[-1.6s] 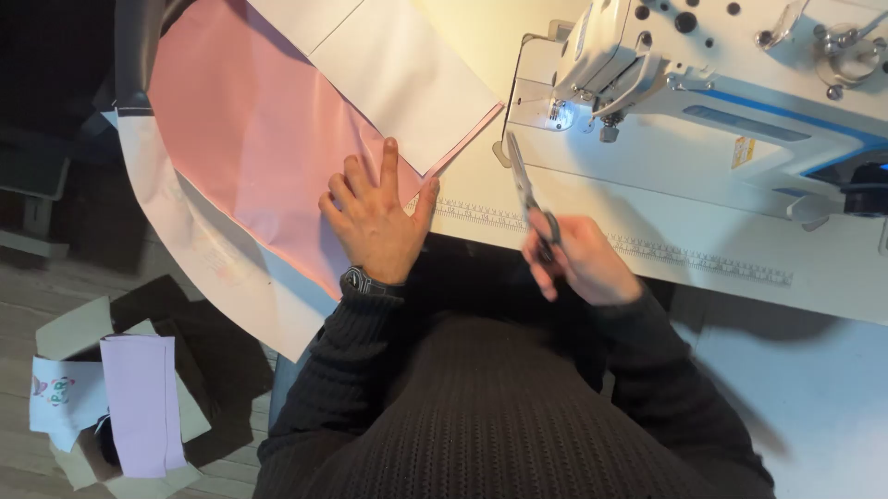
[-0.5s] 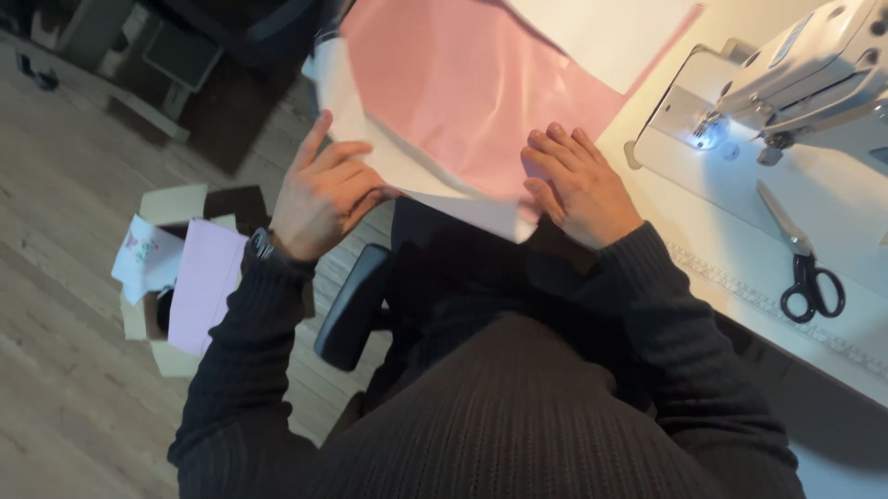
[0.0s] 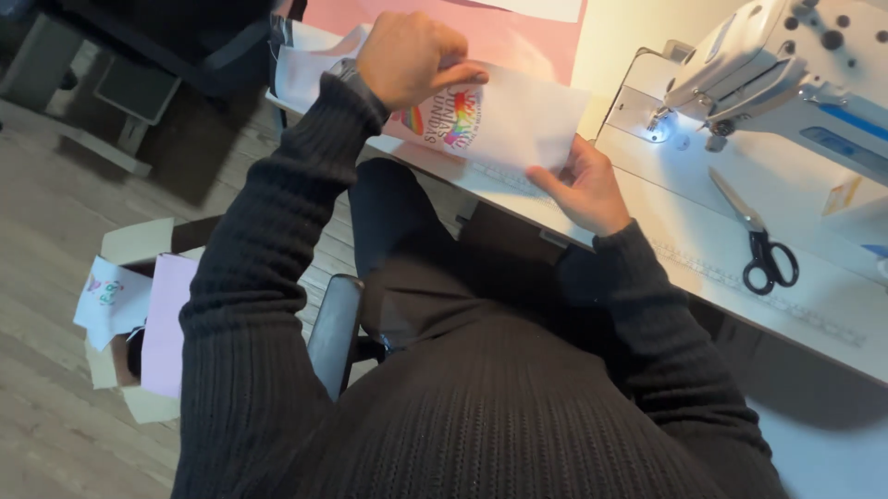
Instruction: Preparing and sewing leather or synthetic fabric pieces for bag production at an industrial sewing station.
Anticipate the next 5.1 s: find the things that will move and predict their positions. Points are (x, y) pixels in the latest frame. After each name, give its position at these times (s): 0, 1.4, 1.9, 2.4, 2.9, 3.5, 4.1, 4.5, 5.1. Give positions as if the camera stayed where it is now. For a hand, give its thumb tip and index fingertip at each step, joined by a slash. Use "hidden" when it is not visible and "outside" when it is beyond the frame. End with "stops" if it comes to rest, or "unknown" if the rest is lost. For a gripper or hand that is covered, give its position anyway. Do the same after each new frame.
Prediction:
pink, white and black fabric bag with logos: (444, 83) (482, 118) (497, 242) outside (452, 387) (543, 388) (505, 482) outside outside
left hand: (482, 78)/(449, 67) (316, 102)/(290, 63) (337, 218)/(336, 213) (501, 479)/(445, 410) outside unknown
right hand: (534, 171)/(537, 142) (637, 211)/(636, 194) (709, 310)/(687, 300) (680, 475)/(743, 479) (548, 377)/(545, 344) (504, 335)/(509, 306) (496, 360)/(503, 332) (489, 484)/(500, 451) outside

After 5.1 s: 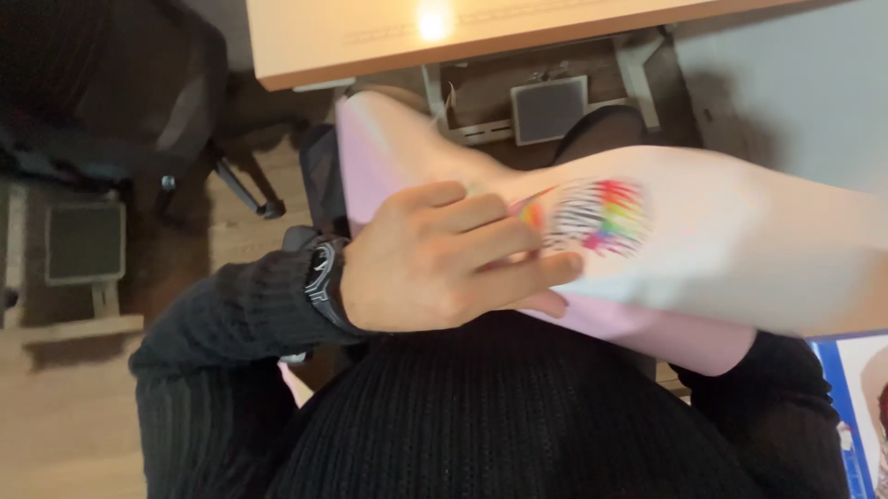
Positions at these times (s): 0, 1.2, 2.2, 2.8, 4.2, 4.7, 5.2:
pink, white and black fabric bag with logos: (583, 249) (539, 236) (466, 227) (378, 210) (354, 100) (353, 110) (364, 130)
left hand: (548, 305)/(574, 256) (563, 273)/(553, 235) (334, 200)/(323, 186) (221, 159)/(199, 141) unknown
right hand: (536, 284)/(528, 232) (614, 288)/(629, 247) (658, 180)/(659, 167) (569, 185)/(567, 180) (467, 134)/(464, 143) (467, 154)/(466, 162) (474, 156)/(476, 149)

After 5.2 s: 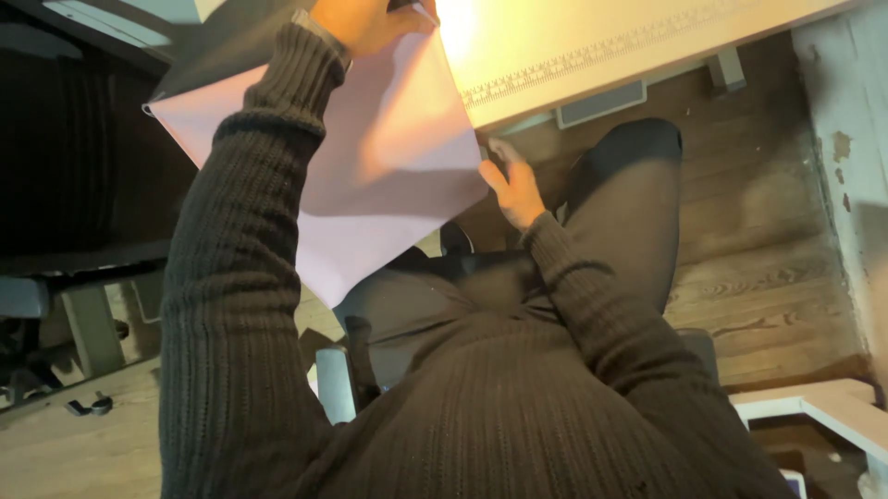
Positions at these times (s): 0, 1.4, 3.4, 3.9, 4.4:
pink, white and black fabric bag with logos: (354, 152) (366, 173) (353, 41) (364, 82) (356, 78)
left hand: (430, 24)/(429, 17) (469, 113)/(471, 101) unknown
right hand: (485, 159)/(488, 145) (473, 167)/(469, 171) (488, 105)/(484, 122) (494, 135)/(488, 146) (482, 149)/(480, 164)

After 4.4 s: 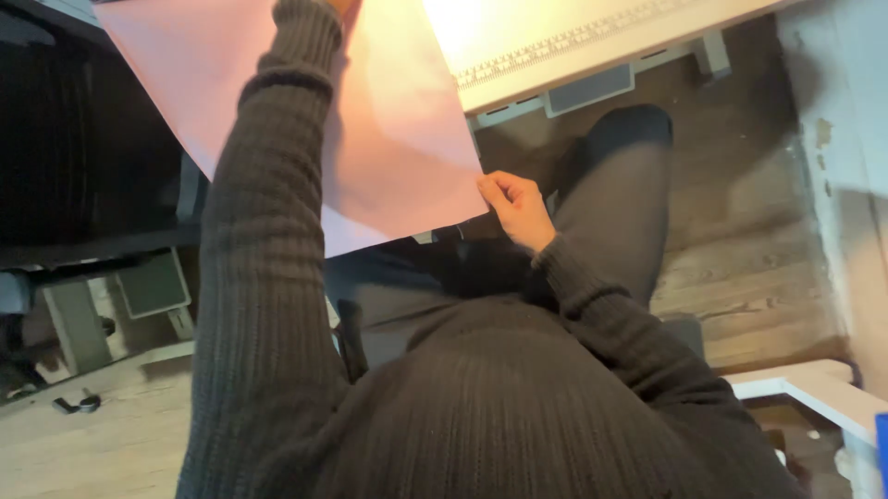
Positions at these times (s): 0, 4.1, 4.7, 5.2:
pink, white and black fabric bag with logos: (354, 118) (388, 164) (335, 119) (374, 171)
right hand: (480, 186)/(478, 198) (525, 187)/(509, 200) (500, 217)/(488, 228) (504, 253)/(490, 261)

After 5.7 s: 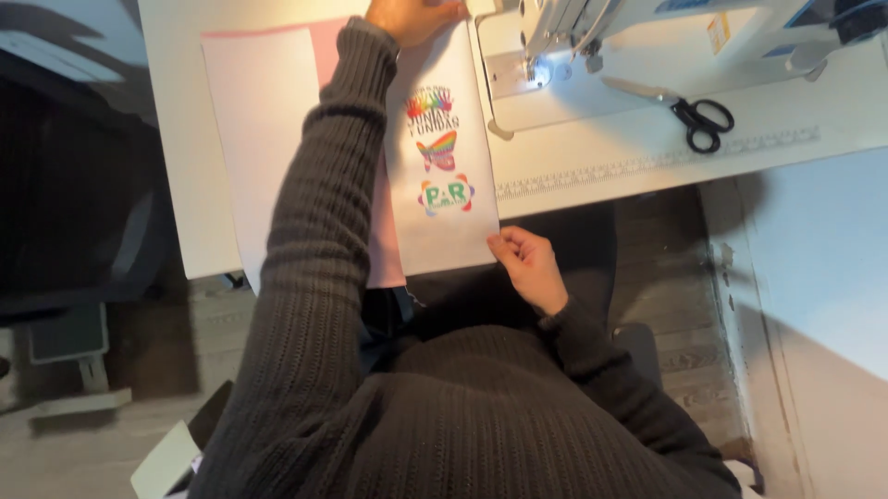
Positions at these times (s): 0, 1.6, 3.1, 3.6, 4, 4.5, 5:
pink, white and black fabric bag with logos: (384, 166) (390, 161) (387, 156) (388, 150) (387, 162) (388, 178) (402, 178)
left hand: (461, 7)/(450, 5) (453, 0)/(422, 5) unknown
right hand: (491, 241)/(490, 252) (417, 226)/(457, 148) (404, 112)/(465, 56) (399, 116)/(459, 56) (399, 125)/(456, 65) (446, 219)/(478, 153) (509, 249)/(511, 247)

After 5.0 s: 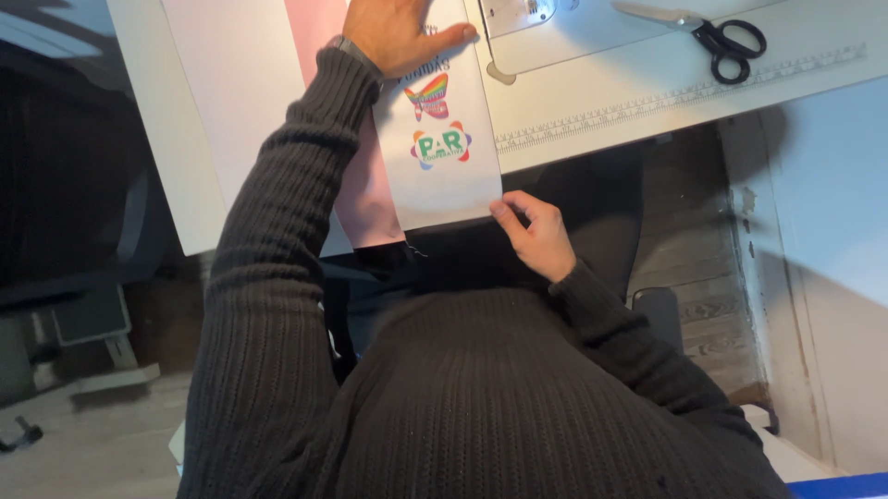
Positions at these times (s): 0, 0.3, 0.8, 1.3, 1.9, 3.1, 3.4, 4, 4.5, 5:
pink, white and black fabric bag with logos: (375, 132) (378, 159) (349, 209) (392, 241) (405, 241) (396, 226) stops
left hand: (469, 39)/outside (475, 60)/outside (432, 121)/(397, 39) (487, 162)/(461, 80) (524, 180)/(493, 70) (520, 154)/(492, 49) stops
right hand: (493, 209)/(497, 206) (503, 234)/(504, 247) (479, 274)/(487, 286) (516, 319)/(501, 306) (508, 245)/(497, 256) (506, 226)/(496, 239) stops

